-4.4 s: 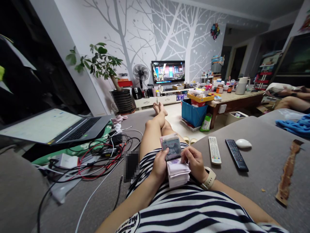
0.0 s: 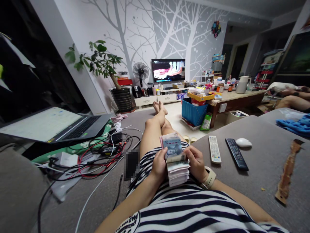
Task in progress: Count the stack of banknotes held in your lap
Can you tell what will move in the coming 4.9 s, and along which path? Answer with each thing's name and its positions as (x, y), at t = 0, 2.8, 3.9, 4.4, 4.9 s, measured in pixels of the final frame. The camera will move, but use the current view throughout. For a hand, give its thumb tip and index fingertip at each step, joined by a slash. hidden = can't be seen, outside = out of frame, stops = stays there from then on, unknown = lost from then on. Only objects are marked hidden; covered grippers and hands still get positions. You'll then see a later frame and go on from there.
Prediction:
left hand: (168, 147)/(172, 149) (172, 147)/(173, 147) (169, 146)/(172, 147) (172, 149)/(176, 148) (175, 151)/(175, 147)
right hand: (187, 150)/(184, 159) (184, 147)/(186, 154) (186, 149)/(185, 155) (186, 147)/(186, 152) (184, 146)/(185, 152)

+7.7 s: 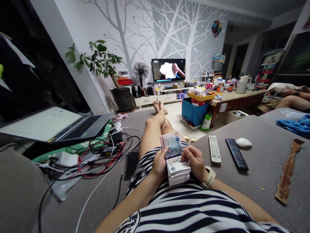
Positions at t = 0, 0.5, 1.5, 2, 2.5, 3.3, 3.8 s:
right hand: (185, 149)/(184, 159) (183, 147)/(187, 153) (185, 149)/(184, 155) (188, 149)/(185, 158) (183, 147)/(187, 153) (185, 148)/(186, 155) (187, 148)/(185, 157)

